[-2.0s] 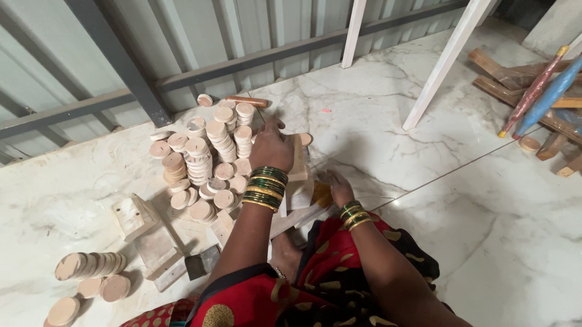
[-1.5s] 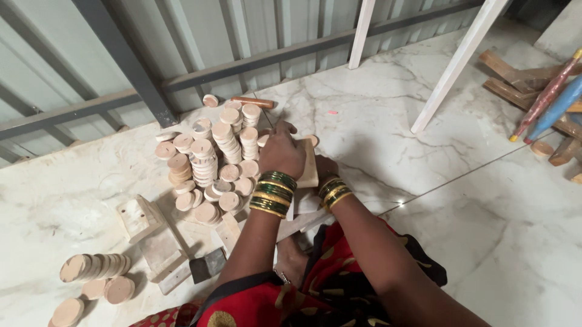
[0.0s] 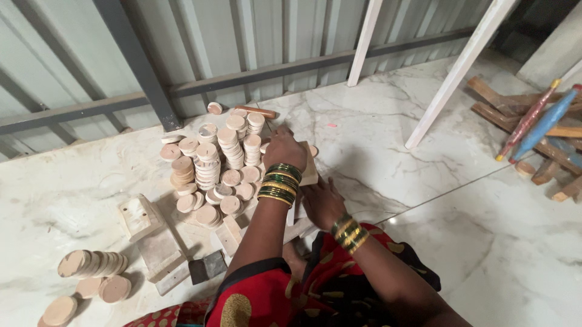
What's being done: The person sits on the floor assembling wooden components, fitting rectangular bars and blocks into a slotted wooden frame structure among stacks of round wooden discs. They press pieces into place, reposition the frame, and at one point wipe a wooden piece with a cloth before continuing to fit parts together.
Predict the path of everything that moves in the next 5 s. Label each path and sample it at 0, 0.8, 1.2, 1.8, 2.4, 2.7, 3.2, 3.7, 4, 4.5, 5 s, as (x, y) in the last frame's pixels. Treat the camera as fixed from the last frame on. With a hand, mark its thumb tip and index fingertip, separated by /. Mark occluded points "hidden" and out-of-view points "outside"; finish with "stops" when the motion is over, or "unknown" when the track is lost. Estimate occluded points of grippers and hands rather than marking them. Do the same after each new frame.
grey sandpaper piece with yellow back: hidden (333, 201) (323, 202) (326, 208) (333, 200) (332, 201) (331, 203) (329, 204) (327, 203) (325, 201) (344, 195)
right hand: (304, 199)/(300, 179) (303, 225)/(301, 208) (359, 188)/(326, 183) (286, 170)/(282, 154) (304, 214)/(300, 198) (310, 211)/(307, 190) (295, 178)/(295, 168) (352, 194)/(345, 189) (337, 218)/(327, 189) (326, 206)/(322, 199) (350, 193)/(341, 189)

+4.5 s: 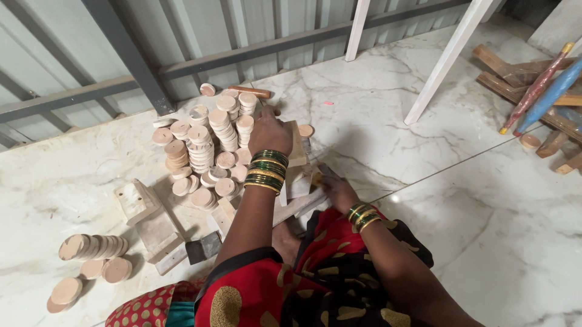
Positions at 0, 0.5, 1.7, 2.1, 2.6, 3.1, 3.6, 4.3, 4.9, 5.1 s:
grey sandpaper piece with yellow back: (318, 180) (339, 174) (358, 183) (368, 187) stops
folded grey and tan sandpaper: hidden hidden (327, 175) (327, 175) (327, 175) (340, 172) (338, 171) (345, 148) (308, 136) (314, 138)
left hand: (281, 122)/(276, 113) (285, 122)/(279, 113) (284, 124)/(279, 115) (277, 123)/(276, 113) (278, 125)/(277, 115) (277, 128)/(273, 109) (277, 129)/(273, 110) (289, 123)/(294, 122) (305, 130)/(299, 124) (304, 130)/(299, 125)
right hand: (322, 185)/(318, 178) (345, 171)/(337, 168) (356, 179)/(364, 175) (340, 182)/(339, 168) (325, 173)/(331, 165) (344, 183)/(356, 163) (337, 179)/(341, 169) (340, 153)/(345, 140) (310, 153)/(313, 136) (324, 149)/(317, 142)

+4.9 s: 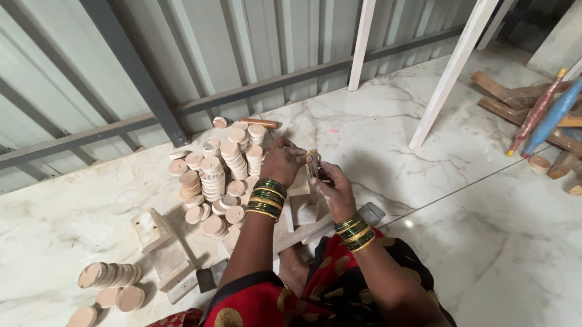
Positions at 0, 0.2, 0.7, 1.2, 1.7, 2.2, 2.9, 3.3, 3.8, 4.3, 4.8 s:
folded grey and tan sandpaper: (313, 164) (318, 167) (318, 166) (314, 160) (322, 164) (320, 167) (316, 164) (321, 168) (324, 167) (320, 170) (326, 165)
left hand: (310, 159)/(304, 154) (309, 159)/(305, 155) (310, 164)/(298, 158) (319, 166)/(288, 150) (315, 166)/(298, 158) (304, 149)/(300, 157) (304, 153)/(300, 151) (310, 163)/(306, 160) (315, 170)/(309, 162) (309, 157)/(302, 158) (315, 160)/(302, 160)
right hand: (316, 181)/(318, 164) (329, 176)/(322, 169) (324, 176)/(321, 164) (319, 169)/(323, 153) (330, 163)/(330, 158) (335, 176)/(328, 163) (320, 168)/(319, 160) (325, 170)/(323, 161) (329, 172)/(326, 166) (328, 187)/(333, 181) (326, 165)/(328, 158)

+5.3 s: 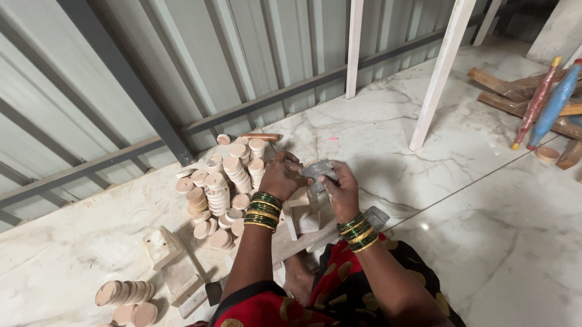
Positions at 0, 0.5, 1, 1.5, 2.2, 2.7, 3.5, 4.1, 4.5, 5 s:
folded grey and tan sandpaper: (318, 174) (334, 193) (313, 204) (314, 206) (324, 203) (322, 193) stops
left hand: (312, 182)/(301, 170) (301, 165)/(295, 147) (302, 165)/(299, 150) (303, 162)/(300, 150) (303, 165)/(301, 151) (296, 166)/(295, 148) (302, 166)/(300, 147) (300, 168)/(301, 145) (299, 166)/(290, 146) (295, 163)/(293, 150)
right hand: (322, 177)/(326, 163) (335, 198)/(333, 186) (319, 210)/(309, 202) (323, 213)/(313, 206) (325, 206)/(322, 199) (325, 196)/(318, 191) (321, 188)/(317, 186) (313, 190)/(312, 184) (320, 195)/(317, 190) (320, 195)/(319, 191)

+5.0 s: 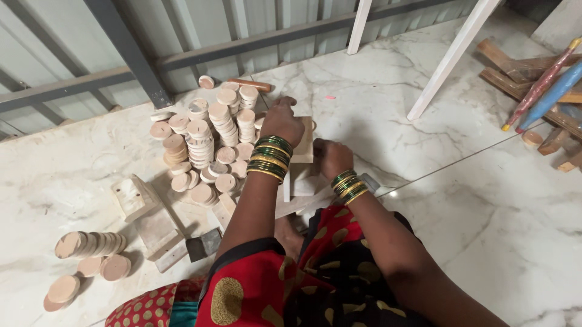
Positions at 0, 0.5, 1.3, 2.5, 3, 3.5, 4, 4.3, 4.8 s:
folded grey and tan sandpaper: (318, 149) (318, 157) (322, 147) (323, 167) (326, 162) (325, 148) (325, 148) (326, 156) (324, 149)
left hand: (295, 117)/(294, 102) (295, 117)/(292, 100) (299, 118)/(295, 98) (310, 116)/(298, 95) (310, 117)/(298, 96) (309, 119)/(299, 98) (306, 118)/(299, 99) (308, 118)/(300, 96) (302, 118)/(299, 99)
right hand: (316, 156)/(314, 151) (312, 159)/(310, 153) (317, 148)/(314, 143) (323, 167)/(321, 160) (324, 160)/(322, 157) (316, 156)/(317, 148) (325, 150)/(322, 149) (321, 158)/(318, 149) (322, 155)/(319, 151)

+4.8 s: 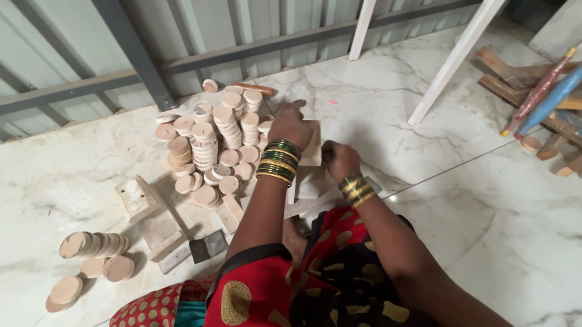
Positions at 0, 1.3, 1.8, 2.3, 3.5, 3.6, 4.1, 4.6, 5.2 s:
folded grey and tan sandpaper: (326, 152) (323, 150) (323, 162) (319, 176) (324, 161) (323, 160) (321, 165) (326, 161) (327, 149)
left hand: (305, 121)/(303, 102) (301, 124)/(303, 104) (300, 122)/(298, 99) (301, 121)/(292, 88) (299, 122)/(295, 93) (301, 122)/(294, 95) (307, 125)/(295, 97) (299, 122)/(298, 96) (302, 123)/(302, 104)
right hand: (325, 157)/(322, 154) (315, 160)/(316, 154) (322, 164)/(320, 158) (317, 171)/(316, 167) (326, 174)/(320, 156) (324, 174)/(319, 160) (319, 173)/(316, 154) (325, 161)/(322, 158) (326, 150)/(323, 148)

